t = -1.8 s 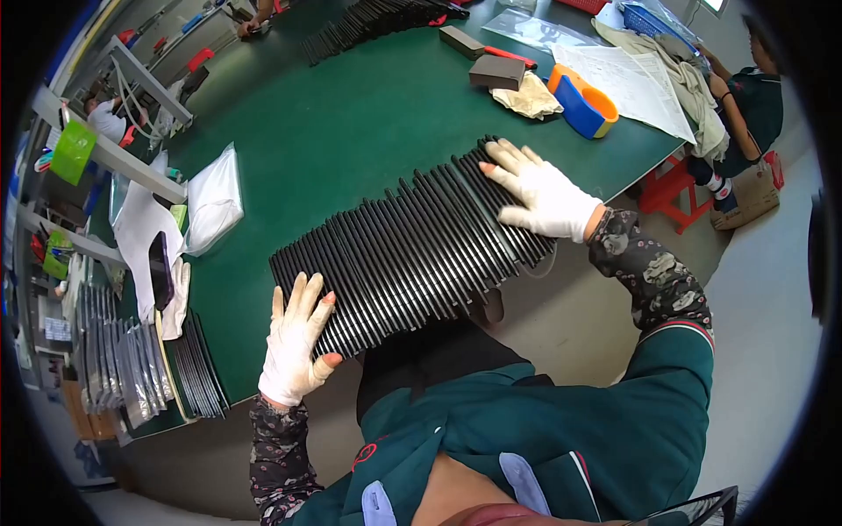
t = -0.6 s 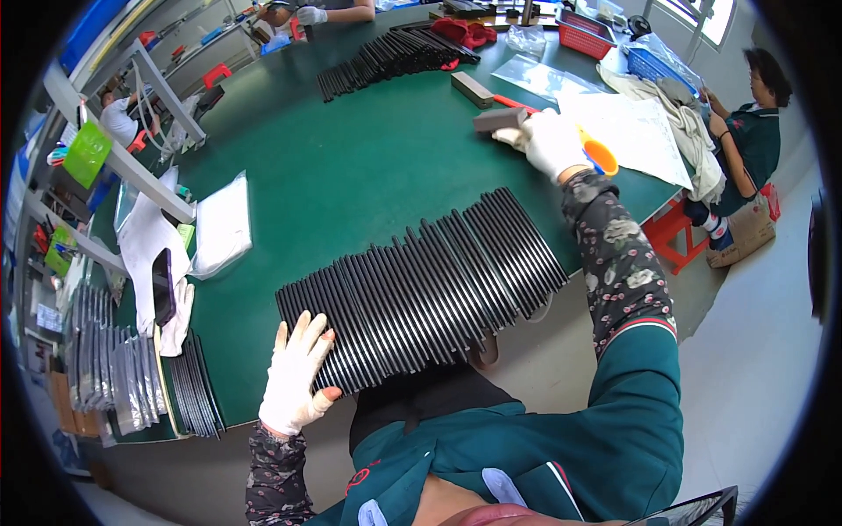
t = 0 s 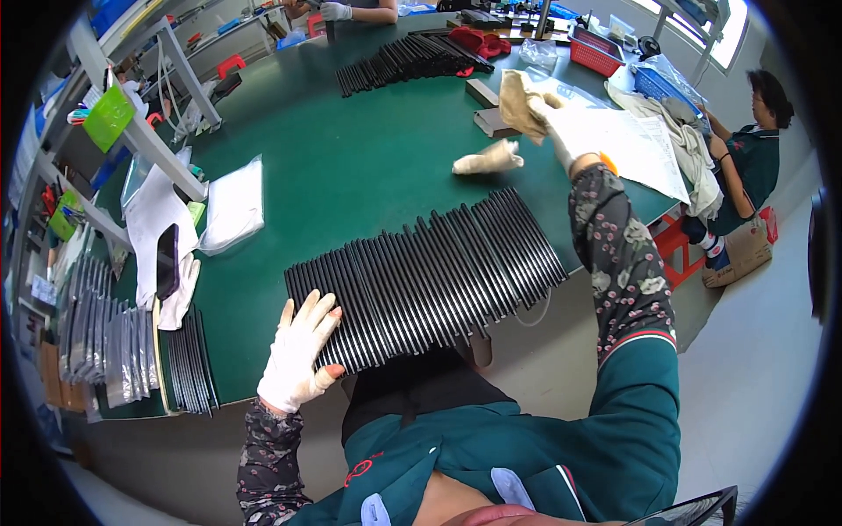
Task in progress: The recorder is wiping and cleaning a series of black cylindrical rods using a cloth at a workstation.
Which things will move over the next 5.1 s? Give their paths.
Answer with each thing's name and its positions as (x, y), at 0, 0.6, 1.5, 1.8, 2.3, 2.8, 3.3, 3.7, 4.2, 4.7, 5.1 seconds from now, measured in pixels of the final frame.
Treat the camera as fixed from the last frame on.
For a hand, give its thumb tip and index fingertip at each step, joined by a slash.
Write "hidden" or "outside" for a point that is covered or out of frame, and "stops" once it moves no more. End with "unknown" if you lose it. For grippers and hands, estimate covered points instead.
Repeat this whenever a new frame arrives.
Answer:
crumpled cream cloth: (488, 160) (482, 174) (361, 332) (336, 334) (297, 275) (294, 309) (320, 368) (293, 302) (336, 194) (306, 315) (284, 268)
stained cream cloth: (522, 104) (506, 125) (480, 146) stops
row of black rods: (424, 283) (418, 283) (394, 272) (387, 269) (387, 307) (385, 312) (378, 273) (394, 306) (385, 295) (397, 318) (367, 312)
left hand: (351, 371)/(336, 311) (352, 375)/(336, 313) (372, 411)/(378, 365) (371, 386)/(377, 367) (376, 386)/(385, 361) (377, 388)/(384, 368) (378, 386)/(383, 363) (376, 390)/(387, 367) (389, 410)/(402, 358) (384, 422)/(400, 377) (382, 422)/(399, 375)
right hand: (528, 104)/(530, 104) (501, 147)/(510, 113) (394, 342)/(367, 325) (359, 333)/(320, 320) (312, 275)/(294, 268) (308, 304)/(292, 303) (344, 357)/(325, 358) (306, 300)/(289, 299) (335, 195)/(331, 186) (322, 306)/(302, 307) (303, 291)/(288, 294)

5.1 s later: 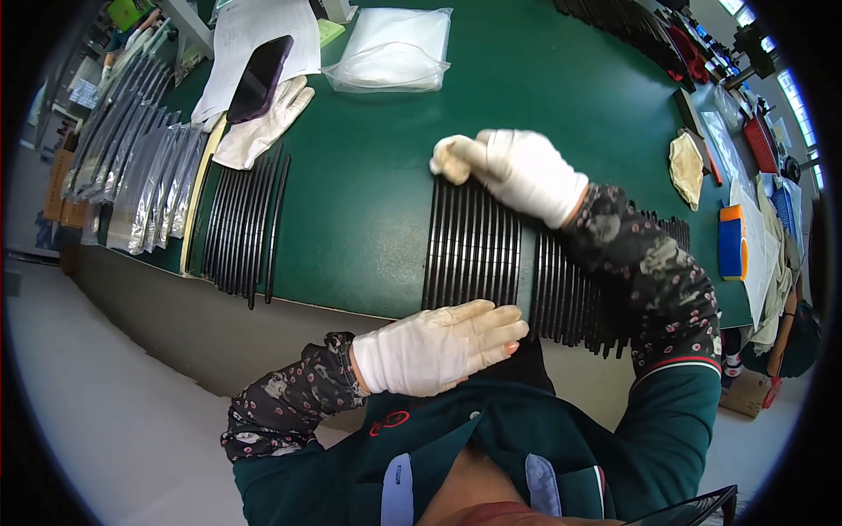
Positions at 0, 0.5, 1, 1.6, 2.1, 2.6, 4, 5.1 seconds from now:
crumpled cream cloth: (451, 158) (429, 253) (420, 306) (420, 306) (536, 115) (432, 313) (429, 147) (497, 218)
row of black rods: (510, 256) (512, 288) (507, 229) (506, 230) (502, 241) (483, 235) (475, 252) (491, 262)
left hand: (461, 380)/(516, 344) (466, 377)/(512, 346) (470, 373)/(508, 336) (467, 370)/(510, 337) (466, 372)/(522, 324) (440, 387)/(489, 350) (439, 383)/(484, 347) (498, 390)/(554, 351)
right hand: (461, 198)/(442, 193) (456, 247)/(443, 252) (457, 303)/(444, 303) (451, 303)/(430, 293) (545, 123)/(533, 104) (460, 310)/(440, 305) (447, 159)/(433, 142) (515, 221)/(496, 208)

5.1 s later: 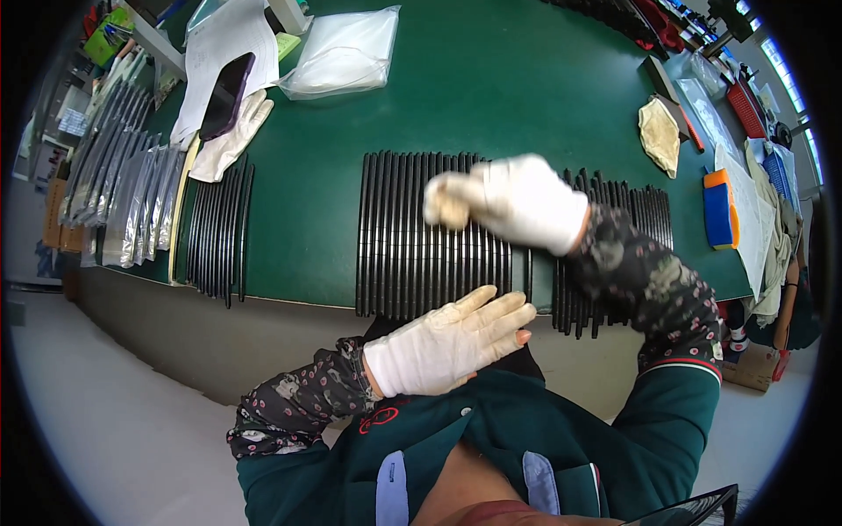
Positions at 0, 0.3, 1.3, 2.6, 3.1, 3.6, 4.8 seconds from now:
crumpled cream cloth: (447, 201) (426, 248) (411, 191) (447, 225) (472, 113) (613, 127) (481, 192)
row of black rods: (454, 247) (408, 229) (449, 246) (418, 241) (448, 239) (484, 238) (474, 246)
left hand: (473, 375)/(526, 332) (476, 383)/(525, 340) (468, 383)/(522, 340) (485, 377)/(539, 339) (485, 383)/(534, 336) (559, 358)/(601, 306) (529, 364)/(574, 332)
right hand: (467, 203)/(444, 191) (448, 241)/(429, 238) (432, 199)/(426, 187) (466, 225)/(451, 222) (487, 127)/(477, 102) (618, 143)/(621, 109) (501, 201)/(485, 181)

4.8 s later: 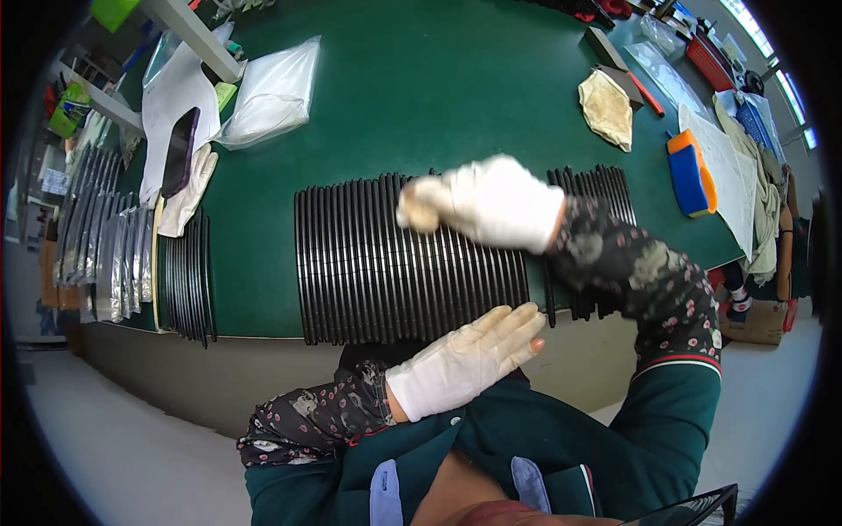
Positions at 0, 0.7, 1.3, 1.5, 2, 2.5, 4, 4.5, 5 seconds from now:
crumpled cream cloth: (418, 206) (446, 163) (420, 230) (406, 296) (521, 80) (446, 268) (392, 304) (384, 186) (612, 119)
row of black rods: (424, 260) (421, 255) (416, 266) (405, 240) (420, 255) (408, 250) (377, 253) (383, 259) (402, 258)
left hand: (497, 370)/(538, 333) (517, 336)/(535, 274) (488, 381)/(529, 337) (486, 386)/(528, 338) (492, 389)/(541, 333) (375, 339)/(391, 266) (469, 386)/(502, 333) (463, 385)/(503, 333) (575, 372)/(625, 319)
right hand: (440, 212)/(420, 196) (449, 171)/(444, 158) (431, 236)/(417, 233) (412, 277)/(401, 266) (521, 88)/(519, 72) (460, 281)/(432, 255) (392, 295)/(390, 281) (393, 193)/(390, 184) (612, 110)/(613, 98)

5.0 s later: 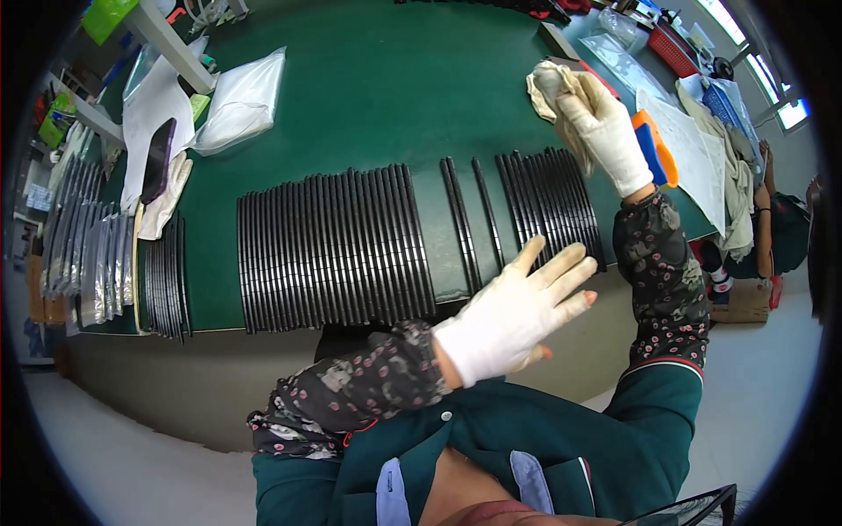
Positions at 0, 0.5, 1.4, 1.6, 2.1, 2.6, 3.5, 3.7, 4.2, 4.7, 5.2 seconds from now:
crumpled cream cloth: (559, 103) (546, 169) (415, 184) (415, 238) (409, 176) (433, 281) (579, 173) (553, 181) (565, 163) (495, 280) (519, 99)
row of black rods: (362, 250) (383, 247) (370, 252) (368, 254) (371, 251) (370, 251) (374, 248) (392, 246) stops
left hand: (544, 353)/(589, 295) (479, 362)/(509, 292) (477, 365)/(516, 307) (475, 374)/(514, 312) (474, 364)/(518, 306) (475, 379)/(512, 317) (485, 359)/(518, 291) (486, 350)/(511, 279) (530, 355)/(571, 314) (520, 347)/(550, 307) (515, 354)/(554, 295)
right hand: (558, 93)/(560, 82) (545, 177)/(551, 166) (418, 204)/(413, 188) (423, 248)/(417, 242) (413, 187)/(410, 179) (432, 278)/(424, 266) (575, 182)/(587, 179) (550, 192)/(562, 182) (561, 169)/(568, 156) (498, 290)/(495, 276) (512, 99)/(518, 94)

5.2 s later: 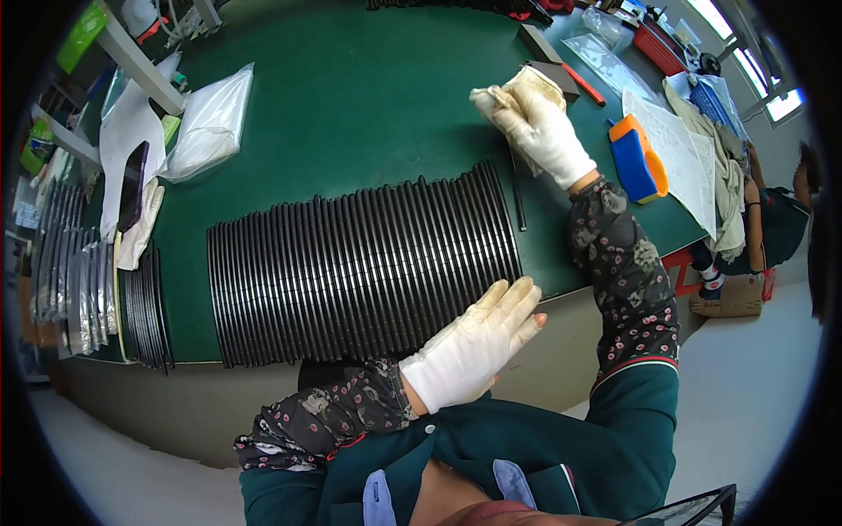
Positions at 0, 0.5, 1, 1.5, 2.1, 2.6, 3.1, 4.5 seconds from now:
crumpled cream cloth: (497, 108) (468, 153) (462, 287) (485, 121) (525, 218) (569, 240) (544, 372) (528, 350)
row of black rods: (366, 270) (367, 271) (360, 271) (364, 271) (366, 265) (399, 291) (390, 271) (395, 281)
left hand: (498, 374)/(537, 313) (499, 366)/(543, 314) (496, 380)/(536, 326) (496, 378)/(541, 320) (498, 366)/(544, 313) (445, 221)/(488, 155) (480, 200)/(494, 168) (490, 206)/(510, 180)
right hand: (490, 108)/(497, 102) (458, 156)/(476, 153) (459, 295)/(465, 286) (479, 110)/(481, 101) (530, 192)/(516, 186) (590, 206)/(569, 195) (547, 364)/(526, 358) (537, 339)/(522, 346)

